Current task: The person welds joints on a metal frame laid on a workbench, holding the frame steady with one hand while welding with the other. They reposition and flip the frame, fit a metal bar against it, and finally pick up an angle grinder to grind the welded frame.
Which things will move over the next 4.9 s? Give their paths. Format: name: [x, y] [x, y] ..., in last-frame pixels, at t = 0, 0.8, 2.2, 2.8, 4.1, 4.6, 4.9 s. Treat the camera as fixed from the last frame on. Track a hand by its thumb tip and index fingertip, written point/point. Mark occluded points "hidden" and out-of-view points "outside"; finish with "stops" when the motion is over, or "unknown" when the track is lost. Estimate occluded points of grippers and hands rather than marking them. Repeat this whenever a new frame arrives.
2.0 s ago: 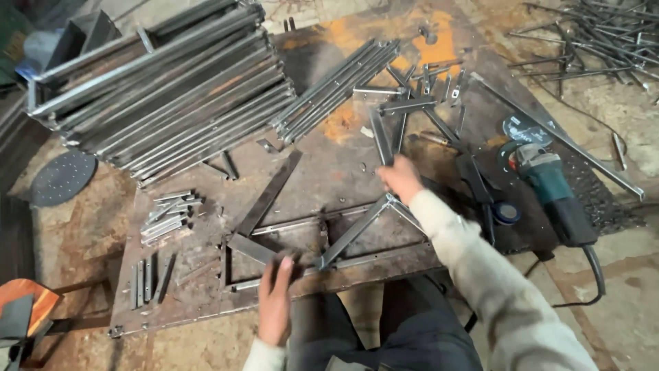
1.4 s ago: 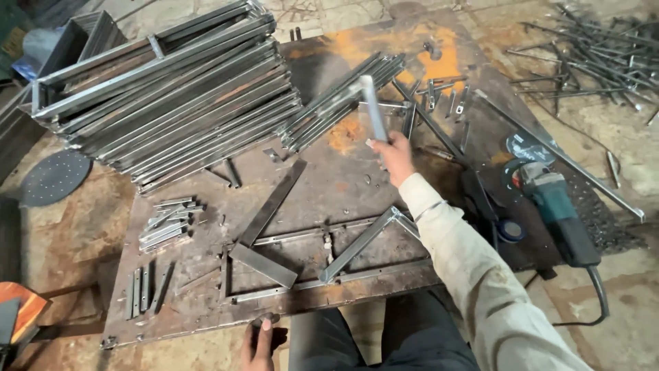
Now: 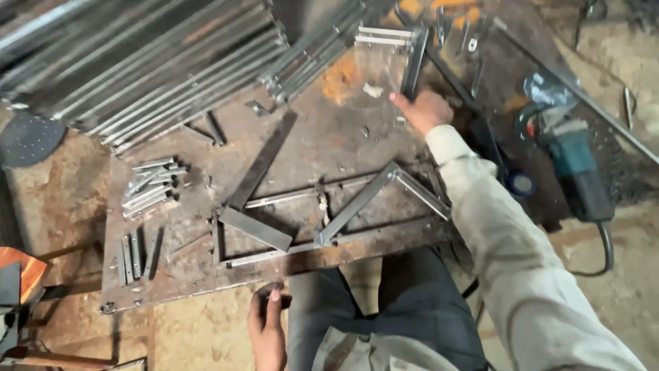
L-shaped welded metal tube piece: [416, 57] [416, 74] stops
left hand: [275, 296]/[278, 290] [354, 228]/[339, 213] [314, 211]/[324, 216] [312, 211]/[325, 220] unknown
right hand: [393, 104]/[417, 106] [448, 218]/[465, 212] [442, 168]/[448, 169] [442, 176]/[456, 175] [444, 163]/[444, 164] [447, 160]/[446, 161] [445, 159]/[446, 159]

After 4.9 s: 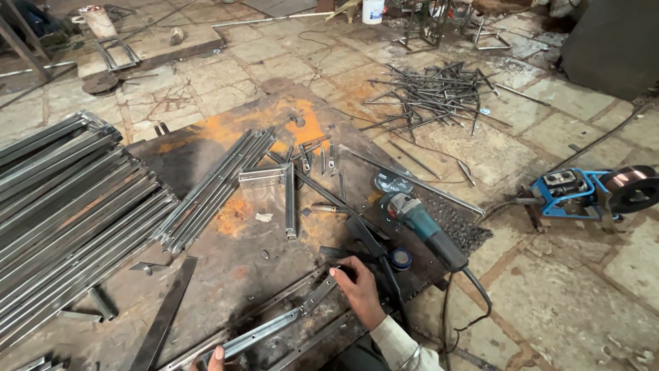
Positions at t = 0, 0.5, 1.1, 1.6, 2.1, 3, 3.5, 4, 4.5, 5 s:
L-shaped welded metal tube piece: [278, 323] [280, 336] [293, 339] [284, 352] stops
right hand: [333, 271]/[336, 270] [339, 288]/[344, 286] [334, 297]/[342, 293] [332, 300]/[340, 295] [325, 303]/[334, 296] stops

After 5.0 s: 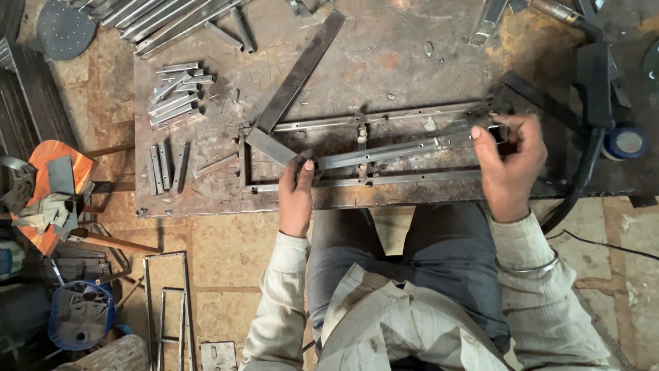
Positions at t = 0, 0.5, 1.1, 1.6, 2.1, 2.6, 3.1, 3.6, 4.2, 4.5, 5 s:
L-shaped welded metal tube piece: [398, 150] [396, 149] [394, 150] [391, 147] [386, 145] [428, 144] [487, 154] [473, 137] [465, 132] [475, 133] [463, 137]
left hand: [309, 163]/[309, 155] [311, 164]/[310, 155] [318, 167]/[313, 156] [330, 175]/[323, 159] [331, 176]/[323, 160] [335, 168]/[325, 148] [338, 155]/[328, 131] [345, 170]/[329, 151] [345, 173]/[334, 154] [349, 172]/[335, 153] [350, 170]/[335, 151]
right hand: [476, 130]/[495, 132] [477, 131]/[496, 133] [477, 132]/[495, 133] [477, 134]/[496, 133] [476, 136]/[497, 135] [468, 92]/[491, 99] [460, 68]/[483, 76] [461, 220]/[480, 206] [452, 220]/[471, 201] [453, 222]/[471, 201] [447, 211]/[469, 189]

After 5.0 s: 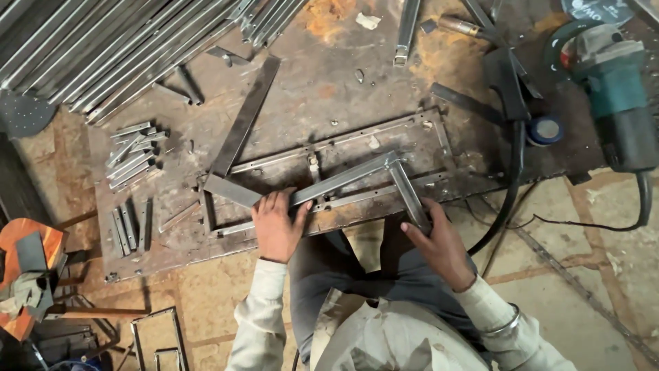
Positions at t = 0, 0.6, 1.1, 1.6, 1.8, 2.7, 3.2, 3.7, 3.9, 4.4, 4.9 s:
L-shaped welded metal tube piece: [367, 168] [365, 165] [367, 167] [366, 157] [358, 149] [365, 129] [355, 135] stops
teal angle grinder: [616, 95] [616, 95] [616, 95] [616, 95] [616, 95] [655, 42] [544, 122] [397, 228] [362, 183] [367, 221] [371, 226]
blue-grey grinding disc: [558, 47] [558, 47] [558, 47] [558, 47] [558, 47] [610, 14] [515, 71] [376, 156] [333, 107] [396, 168] [418, 180]
small metal lock nut: hidden hidden hidden hidden hidden hidden hidden [375, 159] [335, 106] [402, 160] [427, 173]
left hand: [309, 204]/[292, 188] [309, 200]/[292, 185] [310, 199]/[292, 186] [313, 199]/[294, 189] [312, 198]/[298, 187] [317, 197]/[296, 184] [384, 203]/[379, 174] [393, 223]/[360, 149] [346, 199]/[296, 131] [378, 214]/[363, 149] [391, 225]/[397, 152]
right hand: [406, 224]/[423, 199] [406, 220]/[422, 194] [411, 216]/[411, 213] [429, 186]/[423, 193] [422, 177]/[417, 164] [613, 81]/outside unknown

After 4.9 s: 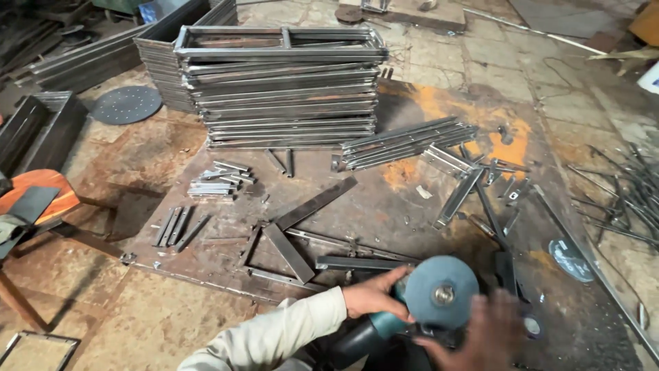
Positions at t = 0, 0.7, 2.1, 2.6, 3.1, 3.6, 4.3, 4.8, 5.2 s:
teal angle grinder: [383, 325] outside hidden hidden [364, 337] [359, 357] [354, 366] outside outside
blue-grey grinding disc: [442, 294] [425, 347] [393, 315] [393, 310] [388, 319] [399, 317] [404, 320] [401, 331] [414, 323]
small metal lock nut: [444, 296] [425, 348] [398, 315] hidden hidden hidden [396, 322] [452, 333] [543, 289]
left hand: [408, 323]/[424, 277] outside/[406, 345] unknown
right hand: [426, 335]/[485, 292] [488, 353]/[494, 334] [394, 322]/[414, 317] [393, 324]/[408, 309] [389, 329]/[392, 315] [403, 336]/[399, 319] [395, 332]/[408, 320] [461, 334]/[454, 319] [431, 335]/[430, 346]

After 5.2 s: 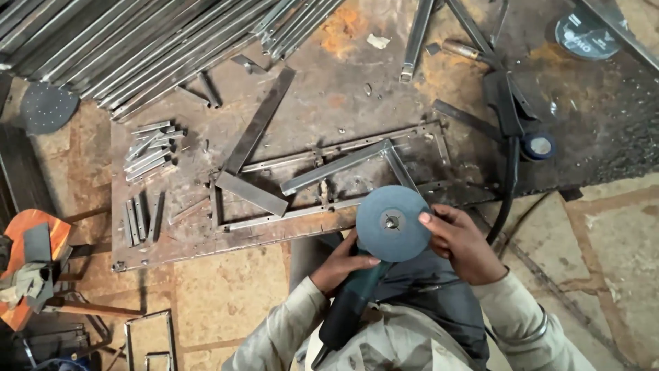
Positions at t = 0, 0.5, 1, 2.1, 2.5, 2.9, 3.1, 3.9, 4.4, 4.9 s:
teal angle grinder: [358, 283] [356, 287] [360, 282] [364, 297] [367, 303] [366, 302] [364, 303] [363, 298] [367, 277] [365, 277]
blue-grey grinding disc: [392, 223] [447, 177] [613, 116] [597, 119] stops
small metal lock nut: [553, 106] [553, 106] [553, 106] [415, 222] [374, 239] [370, 239] [368, 239] [371, 236] [388, 240] [390, 243]
left hand: [374, 261]/[370, 225] [369, 263]/[369, 227] [375, 259]/[370, 225] [384, 270]/[372, 236] [385, 277]/[377, 238] [385, 278]/[379, 239] [384, 276]/[379, 238] [383, 272]/[376, 234] [379, 267]/[378, 226] [375, 266]/[372, 224]
right hand: [424, 218]/[427, 227] [493, 179]/[492, 195] [602, 142]/[619, 156] [437, 235]/[428, 219] [399, 248]/[390, 233] [400, 252]/[389, 232] [397, 252]/[391, 228] [393, 247]/[403, 230] [391, 244]/[412, 231] [388, 250]/[403, 236]

